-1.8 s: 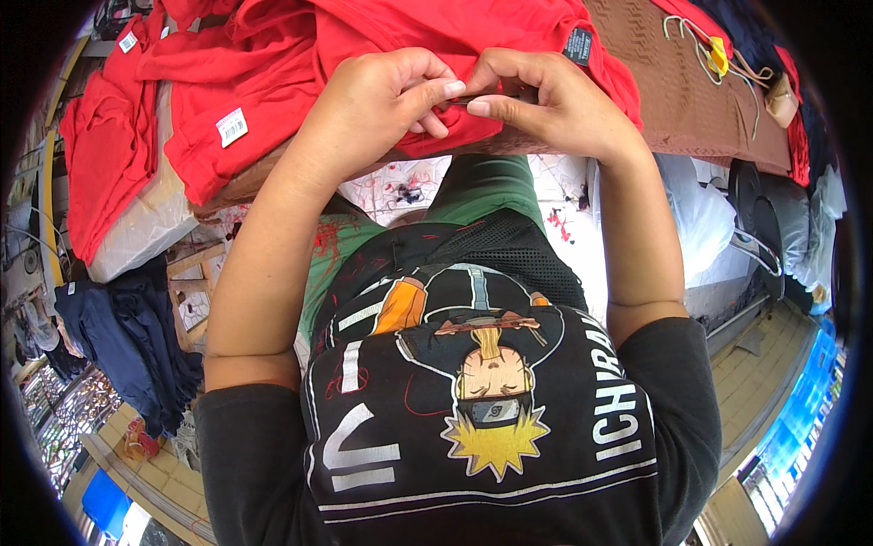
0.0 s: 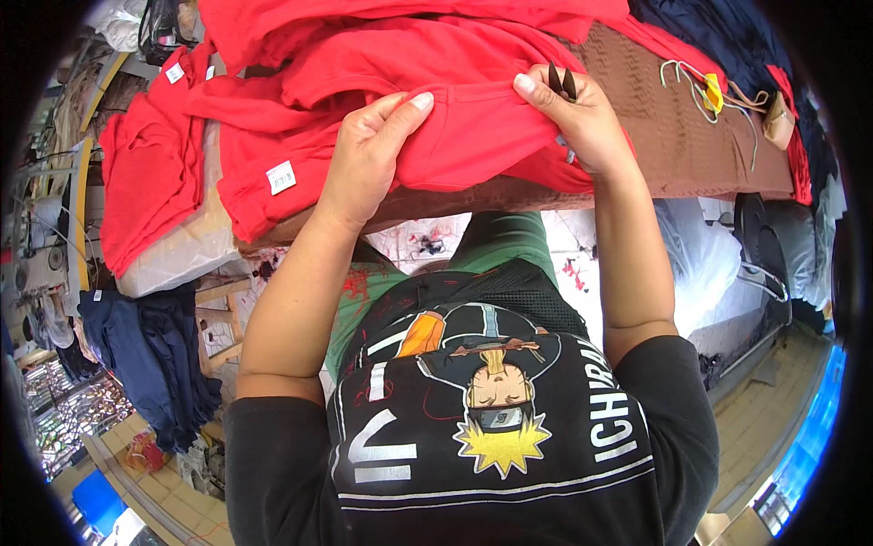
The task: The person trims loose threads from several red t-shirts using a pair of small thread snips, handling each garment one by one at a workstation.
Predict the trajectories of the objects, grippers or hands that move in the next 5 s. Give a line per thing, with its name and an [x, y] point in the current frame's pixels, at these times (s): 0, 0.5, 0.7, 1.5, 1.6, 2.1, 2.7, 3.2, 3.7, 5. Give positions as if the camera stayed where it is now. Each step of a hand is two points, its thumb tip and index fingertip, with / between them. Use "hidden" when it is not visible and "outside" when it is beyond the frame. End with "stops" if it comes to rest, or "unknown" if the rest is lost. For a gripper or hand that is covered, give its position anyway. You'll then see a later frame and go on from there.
red t-shirt: [409, 89] [412, 77] [413, 75] [407, 78] [409, 78] [411, 77] [444, 72] [400, 76] [406, 83] [427, 101]
small thread snips: [562, 86] [563, 90] [551, 89] [588, 147] [573, 142] [533, 126] [726, 111] [515, 96] [549, 158] [531, 173]
left hand: [422, 99]/[444, 97] [467, 128]/[472, 126] [479, 133]/[482, 120] [473, 128]/[468, 117] [470, 127]/[469, 117] [479, 137]/[474, 123] [542, 292]/[555, 269] [350, 100]/[378, 74] [415, 139]/[404, 130] [466, 144]/[467, 141]
right hand: [514, 82]/[525, 104] [514, 92]/[512, 94] [499, 94]/[495, 94] [513, 154]/[522, 125] [518, 153]/[530, 115] [532, 136]/[527, 113] [717, 75]/[716, 63] [489, 93]/[491, 80] [507, 135]/[503, 115] [504, 173]/[512, 150]

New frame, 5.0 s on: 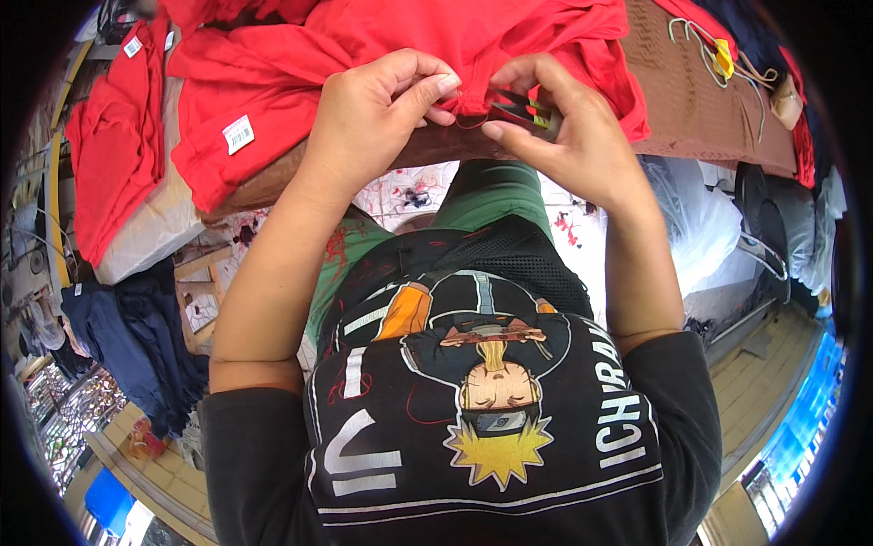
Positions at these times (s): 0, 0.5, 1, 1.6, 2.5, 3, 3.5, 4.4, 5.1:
red t-shirt: [402, 34] [395, 33] [427, 24] [425, 26] [409, 71] [409, 71] [406, 26] stops
small thread snips: [529, 115] [506, 99] [519, 81] [458, 84] [484, 76] [596, 49] [543, 80] [535, 61] [530, 92]
left hand: [450, 80]/[451, 78] [454, 86]/[453, 77] [431, 47]/[431, 44] [409, 35]/[417, 35] [394, 23]/[416, 32] [400, 127]/[424, 84] [458, 94]/[453, 54] [488, 84]/[481, 77] [471, 74]/[471, 74]
right hand: [496, 114]/[506, 88] [493, 109]/[494, 89] [512, 90]/[506, 74] [446, 95]/[441, 76] [475, 77]/[467, 60] [583, 55]/[575, 26] [501, 92]/[494, 61] [506, 67]/[511, 44] [523, 104]/[529, 86]

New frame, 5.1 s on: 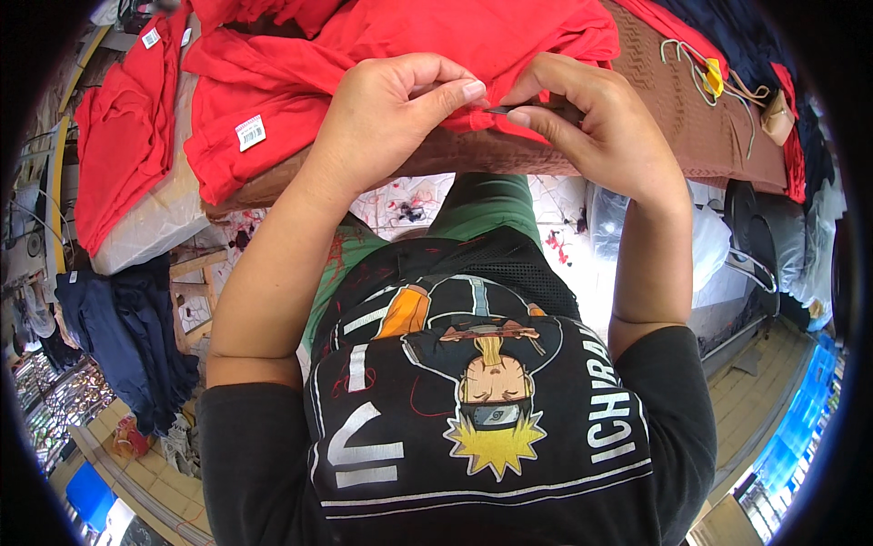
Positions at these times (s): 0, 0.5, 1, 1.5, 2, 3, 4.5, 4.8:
red t-shirt: [416, 37] [414, 39] [418, 50] [390, 20] [389, 12] [397, 17] outside outside
small thread snips: [525, 106] [514, 115] [543, 100] [620, 37] [562, 97] [550, 99] [697, 62] [642, 65]
left hand: [473, 88]/[473, 90] [475, 91]/[469, 97] [460, 148]/[443, 123] [431, 74]/[461, 39] [457, 71]/[463, 29] [443, 46]/[454, 47] unknown
right hand: [518, 117]/[525, 101] [504, 121]/[514, 103] [522, 108]/[505, 78] [552, 16]/[550, 7] [490, 80]/[503, 48] [532, 127]/[535, 93] [675, 56]/[667, 48] [632, 63]/[646, 52]

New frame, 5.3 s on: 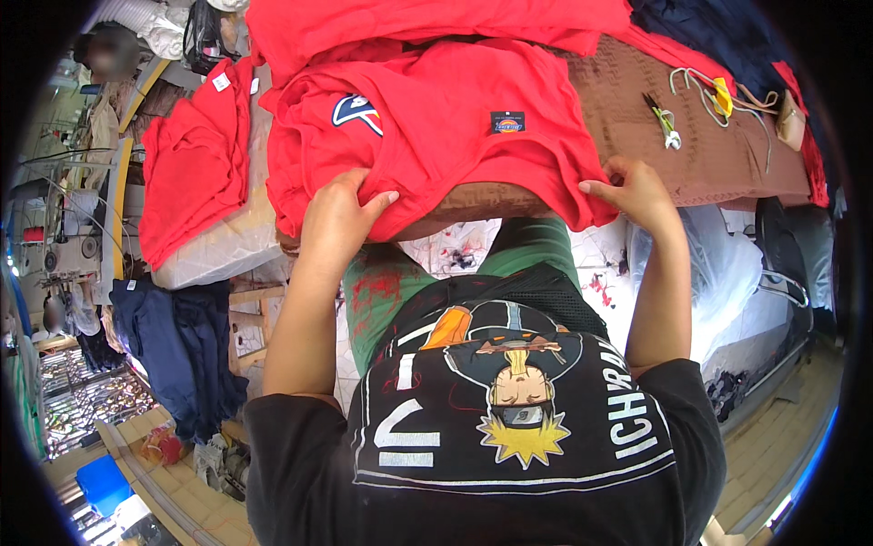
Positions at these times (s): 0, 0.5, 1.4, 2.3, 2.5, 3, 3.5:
red t-shirt: [430, 130] outside [195, 73] [90, 159] [183, 159] [214, 161] [224, 164]

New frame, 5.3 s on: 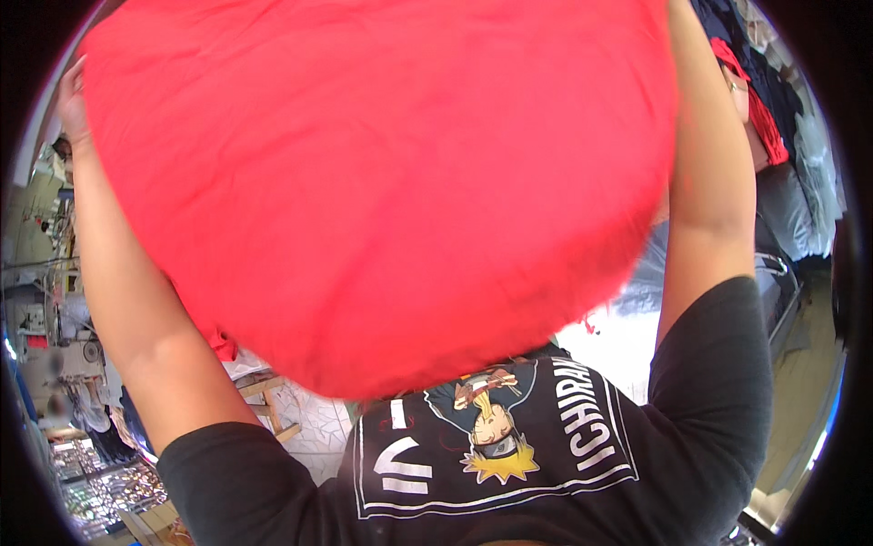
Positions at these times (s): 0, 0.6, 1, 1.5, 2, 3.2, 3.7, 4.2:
small thread snips: hidden [582, 159] [609, 158] [614, 220] [550, 257] [542, 271] [498, 257] [499, 254]
red t-shirt: [389, 171] [403, 199] [404, 187] [425, 199] [368, 211] [374, 228] [368, 230] [367, 232]
left hand: [93, 52]/[108, 40] [493, 267]/[493, 252] [474, 255]/[478, 252] [431, 236]/[431, 230] [407, 254]/[418, 234] [471, 266]/[468, 247] [465, 256]/[464, 247] [464, 242]/[457, 236]
right hand: outside [578, 158]/[582, 146] [617, 145]/[607, 140] [607, 207]/[613, 187] [545, 255]/[526, 237] [567, 237]/[522, 243] [490, 261]/[483, 245] [493, 259]/[488, 245]

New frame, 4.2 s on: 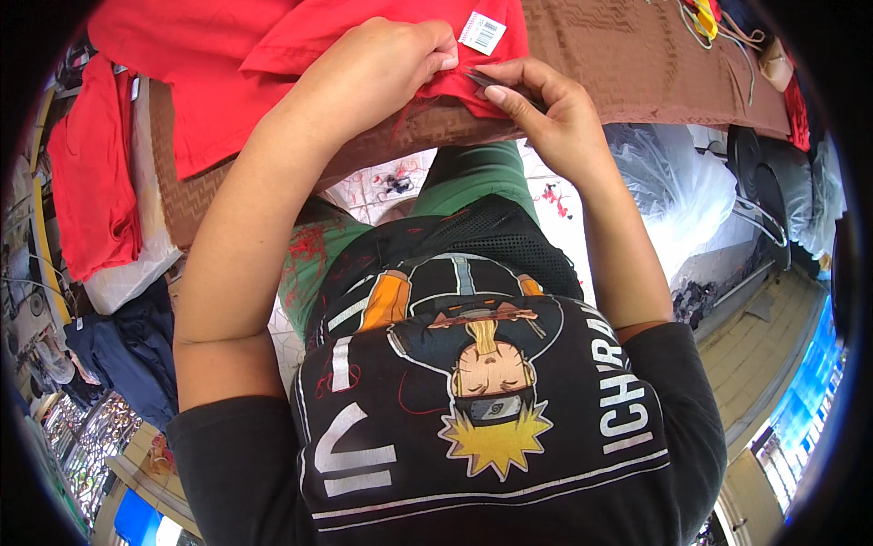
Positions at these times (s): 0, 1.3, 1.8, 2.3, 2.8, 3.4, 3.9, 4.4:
small thread snips: [502, 86] [495, 83] [487, 90] [469, 100] [490, 79] [494, 86] [493, 87] [522, 67]
left hand: [449, 61]/[438, 54] [443, 92]/[434, 70] [424, 103]/[421, 95] [424, 104]/[421, 99] [420, 122]/[390, 106] [425, 80]/[437, 66] [423, 67]/[428, 60] [411, 123]/[389, 100]
right hand: [488, 93]/[483, 75] [480, 84]/[479, 70] [479, 96]/[478, 80] [469, 112]/[464, 88] [485, 87]/[484, 67] [479, 88]/[479, 75] [480, 89]/[479, 76] [516, 77]/[516, 57]

